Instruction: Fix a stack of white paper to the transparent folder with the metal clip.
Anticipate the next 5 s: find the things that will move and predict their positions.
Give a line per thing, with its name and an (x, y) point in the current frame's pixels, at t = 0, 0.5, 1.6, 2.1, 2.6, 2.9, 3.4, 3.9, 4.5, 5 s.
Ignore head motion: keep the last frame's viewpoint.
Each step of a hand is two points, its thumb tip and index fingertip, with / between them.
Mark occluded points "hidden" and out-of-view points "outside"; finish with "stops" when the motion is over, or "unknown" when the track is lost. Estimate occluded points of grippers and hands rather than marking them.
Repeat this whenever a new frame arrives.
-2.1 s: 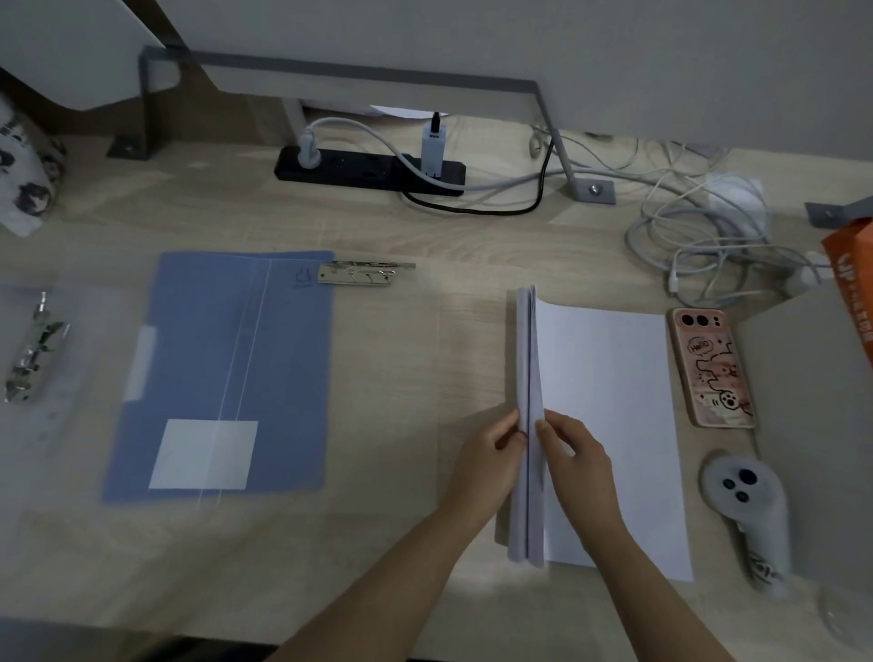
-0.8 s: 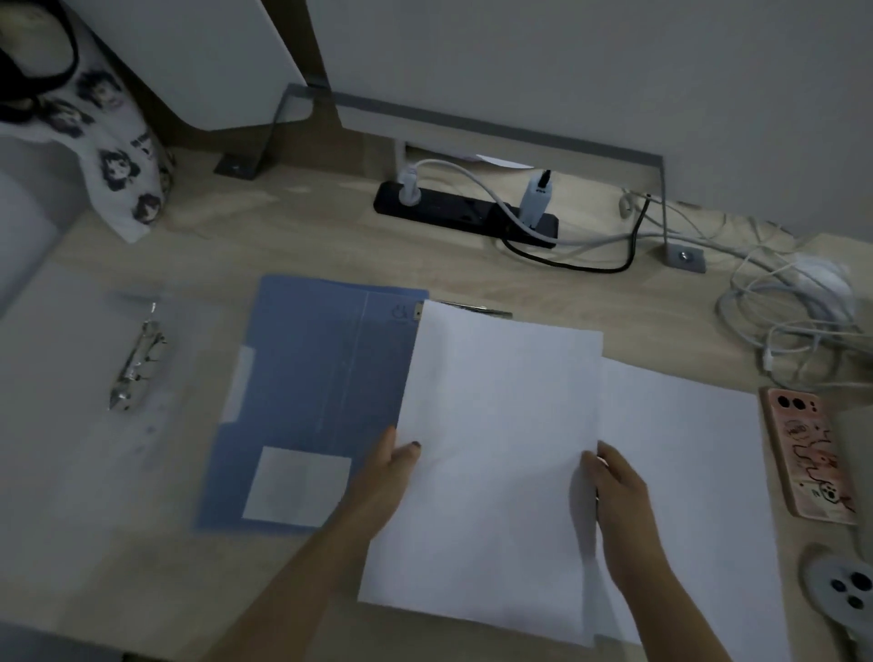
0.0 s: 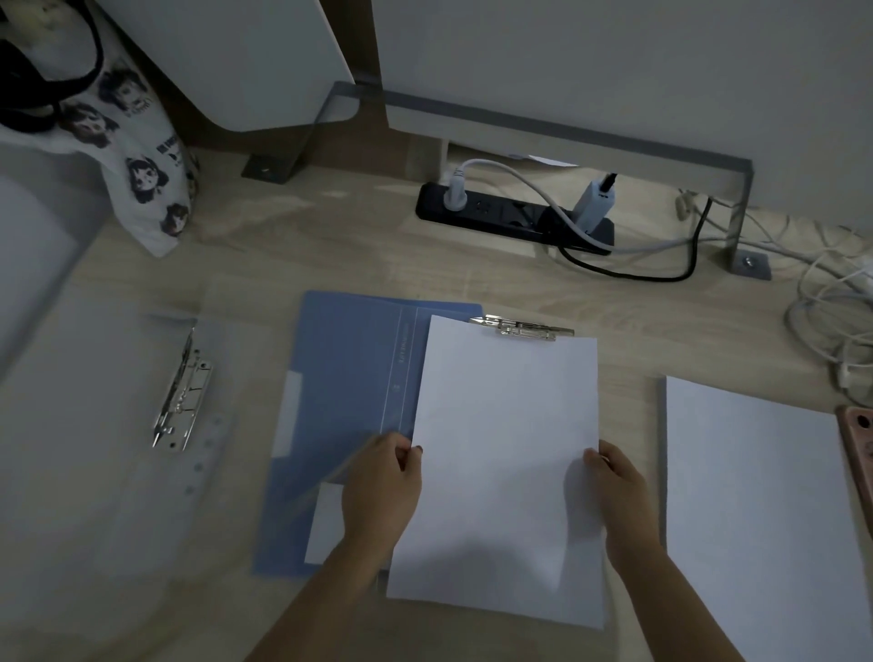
left hand: (414, 436)/(410, 450) (409, 436)/(405, 450) (403, 440)/(397, 451) (402, 434)/(395, 437) (446, 457)/(429, 410) (452, 467)/(431, 408) (452, 469)/(432, 412) (451, 466)/(433, 412) (452, 467)/(432, 415) (477, 475)/(466, 433)
right hand: (591, 451)/(572, 450) (586, 451)/(575, 463) (584, 444)/(571, 440) (575, 434)/(579, 441) (579, 437)/(576, 442) (582, 387)/(575, 377) (536, 336)/(517, 299) (503, 348)/(491, 307) (496, 352)/(488, 305) (696, 516)/(690, 471)

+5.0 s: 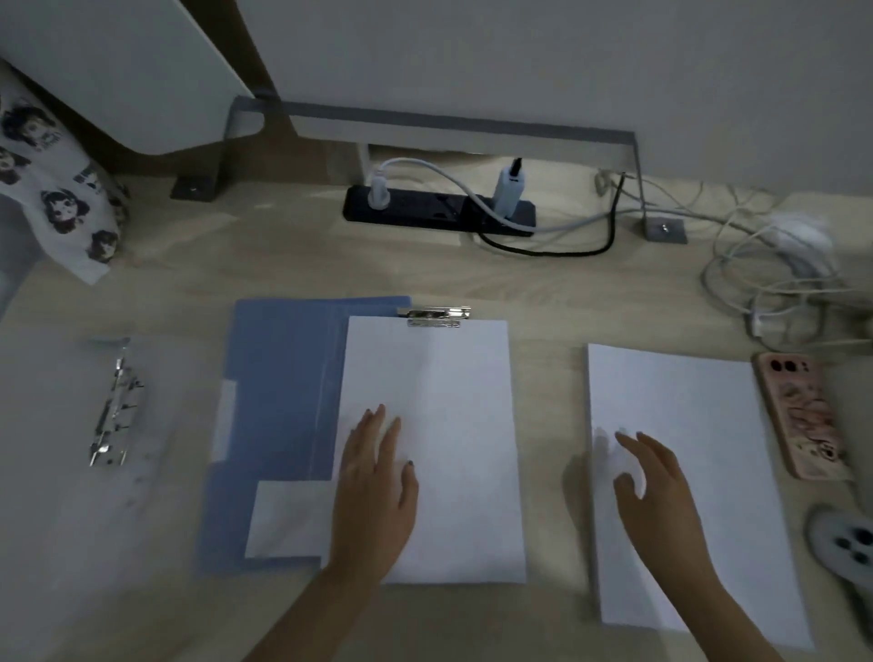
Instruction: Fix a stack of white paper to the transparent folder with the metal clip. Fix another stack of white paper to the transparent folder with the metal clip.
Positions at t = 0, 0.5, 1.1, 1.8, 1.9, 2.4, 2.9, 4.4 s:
thin stack of white paper: hidden hidden (724, 498) (731, 501) (730, 502) (727, 498) (703, 488) (236, 418)
left hand: (411, 457)/(400, 420) (602, 481)/(619, 495) (637, 485)/(643, 468) (655, 494)/(644, 461) (652, 494)/(639, 461) (650, 476)/(622, 446) (629, 477)/(611, 452) (52, 497)/(81, 461)
right hand: (620, 473)/(615, 431) (648, 500)/(645, 463) (650, 479)/(645, 459) (670, 480)/(652, 464) (666, 480)/(649, 464) (672, 481)/(654, 485) (716, 482)/(713, 451) (286, 460)/(276, 440)

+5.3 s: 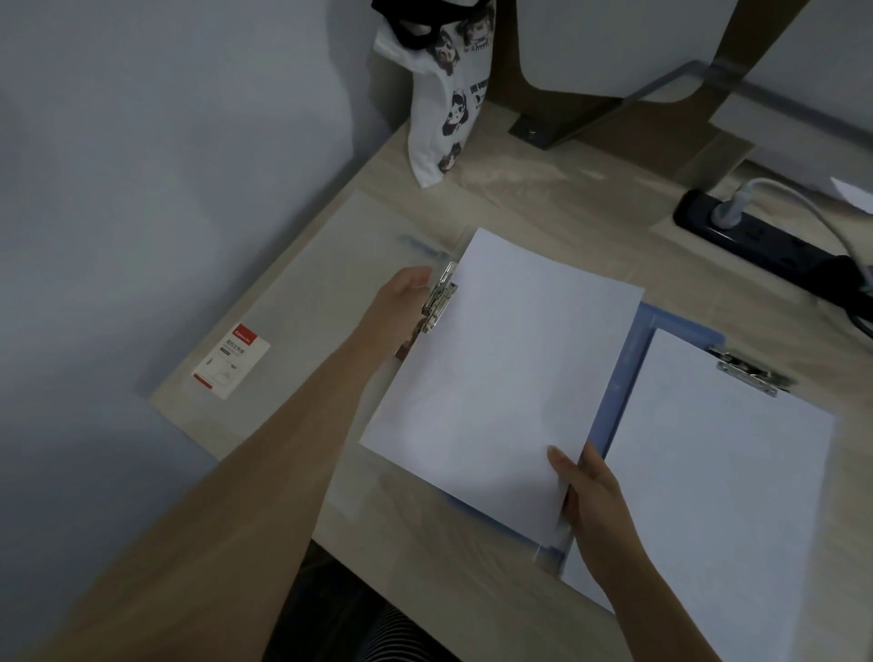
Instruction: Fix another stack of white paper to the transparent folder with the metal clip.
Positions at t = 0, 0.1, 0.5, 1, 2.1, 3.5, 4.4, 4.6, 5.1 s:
transparent folder with metal clips: (600, 426) (600, 426) (600, 426) (600, 426) (600, 426) (812, 552) outside stops
blue folder: (614, 399) (614, 399) (614, 399) (614, 399) (614, 399) (614, 399) (564, 412) (571, 419) (871, 411)
thin stack of white paper: (507, 382) (507, 380) (513, 377) (508, 379) (503, 386) outside outside stops
left hand: (425, 290)/(440, 272) (443, 282)/(456, 269) (425, 284)/(444, 289) (411, 306)/(406, 329) (408, 351)/(413, 352) (690, 496)/(658, 432) (539, 423)/(482, 391) (540, 409)/(532, 416) (768, 370)/(749, 388)
right hand: (552, 448)/(547, 423) (551, 448)/(546, 425) (553, 449)/(549, 427) (554, 449)/(550, 428) (551, 453)/(547, 431) outside/(850, 560) (737, 565)/(806, 527) (740, 560)/(811, 518) (753, 567)/(801, 523)

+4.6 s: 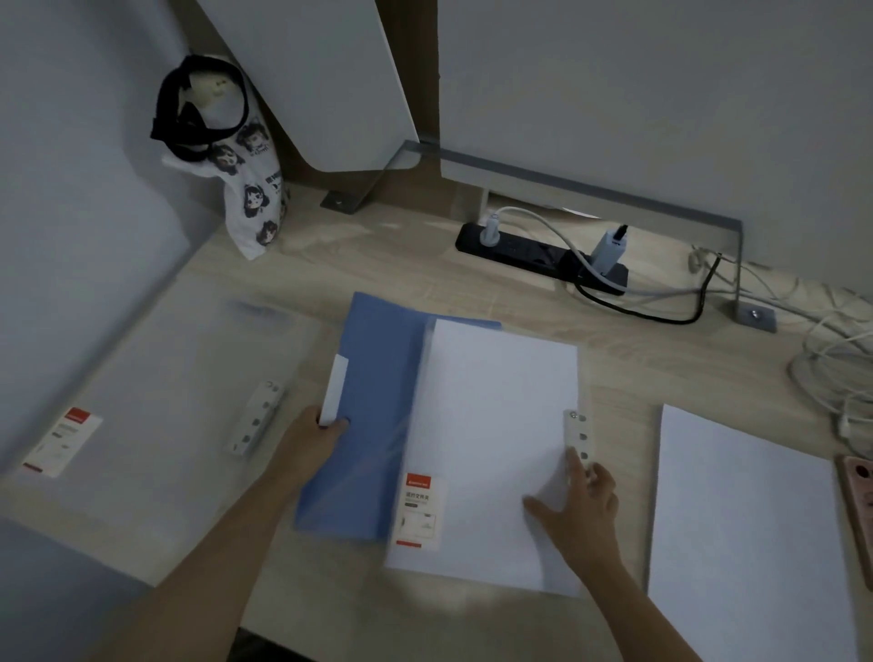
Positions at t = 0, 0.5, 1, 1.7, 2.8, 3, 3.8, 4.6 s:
transparent folder with metal clips: (166, 420) (166, 420) (166, 420) (166, 420) (203, 398) (299, 379) (616, 503) (514, 458)
blue folder: (375, 416) (406, 338) (507, 449) (413, 427) (410, 404) (410, 404) (400, 419) (294, 395)
left hand: (348, 414)/(348, 423) (332, 324)/(328, 338) (431, 432)/(416, 407) (311, 408)/(303, 382) (98, 358)/(80, 370) (187, 350)/(196, 348) (494, 464)/(480, 412) (388, 427)/(376, 382)
right hand: (523, 494)/(572, 445) (535, 496)/(569, 452) (582, 481)/(570, 469) (489, 452)/(485, 424) (238, 370)/(249, 356) (359, 369)/(370, 334) (707, 519)/(702, 484) (587, 482)/(609, 443)

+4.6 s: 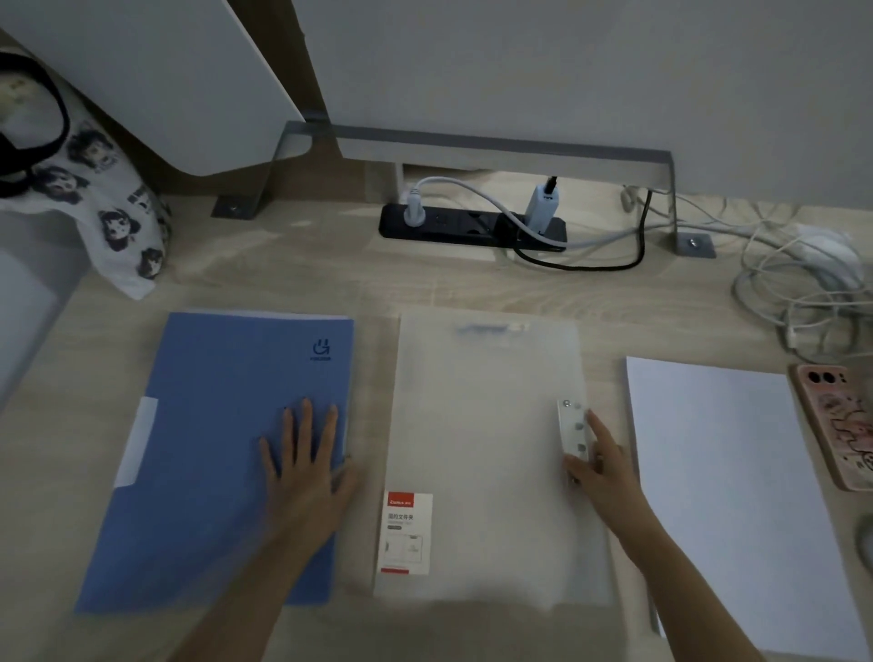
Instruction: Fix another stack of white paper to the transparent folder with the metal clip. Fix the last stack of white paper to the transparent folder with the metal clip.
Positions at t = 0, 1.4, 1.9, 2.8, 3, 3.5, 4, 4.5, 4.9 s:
transparent folder with metal clips: (491, 448) (350, 462) (386, 458) (382, 461) (378, 460) (394, 453) stops
left hand: (348, 456)/(324, 408) (151, 399)/(182, 405) (180, 447)/(207, 447) (169, 413)/(200, 423) (168, 352)/(199, 394) (269, 360)/(242, 337) (454, 386)/(433, 362) (462, 396)/(439, 359) (456, 394)/(435, 354)
right hand: (568, 459)/(582, 411) (387, 463)/(412, 406) (413, 466)/(435, 410) (404, 477)/(437, 413) (404, 477)/(436, 412) (419, 444)/(444, 403) (462, 348)/(472, 320) (484, 342)/(484, 326) (550, 324)/(553, 317)

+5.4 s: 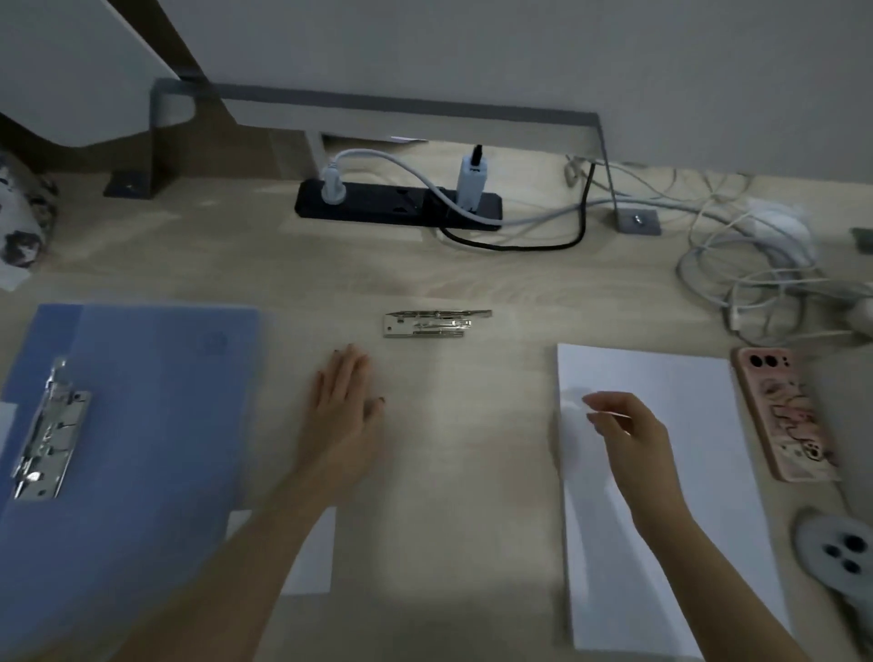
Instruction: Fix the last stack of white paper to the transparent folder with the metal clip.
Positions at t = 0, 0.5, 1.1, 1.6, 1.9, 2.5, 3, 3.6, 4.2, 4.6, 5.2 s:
thin stack of white paper: hidden hidden (694, 504) (708, 506) (709, 506) (705, 505) (703, 504) (692, 502) (635, 481) (451, 492) (422, 469)
left hand: (381, 395)/(362, 352) (582, 484)/(566, 461) (599, 482)/(621, 472) (634, 507)/(620, 460) (628, 506)/(615, 459) (598, 502)/(574, 437) (607, 511)/(582, 446) (606, 481)/(600, 502) (555, 467)/(544, 443) (355, 489)/(360, 463) (333, 463)/(335, 478)
right hand: (600, 411)/(584, 398) (634, 492)/(621, 470) (621, 483)/(616, 466) (645, 485)/(623, 472) (641, 483)/(631, 475) (634, 483)/(626, 482) (632, 484)/(621, 478) (630, 485)/(608, 483) (726, 480)/(735, 449) (546, 475)/(531, 480) (511, 461)/(496, 459)

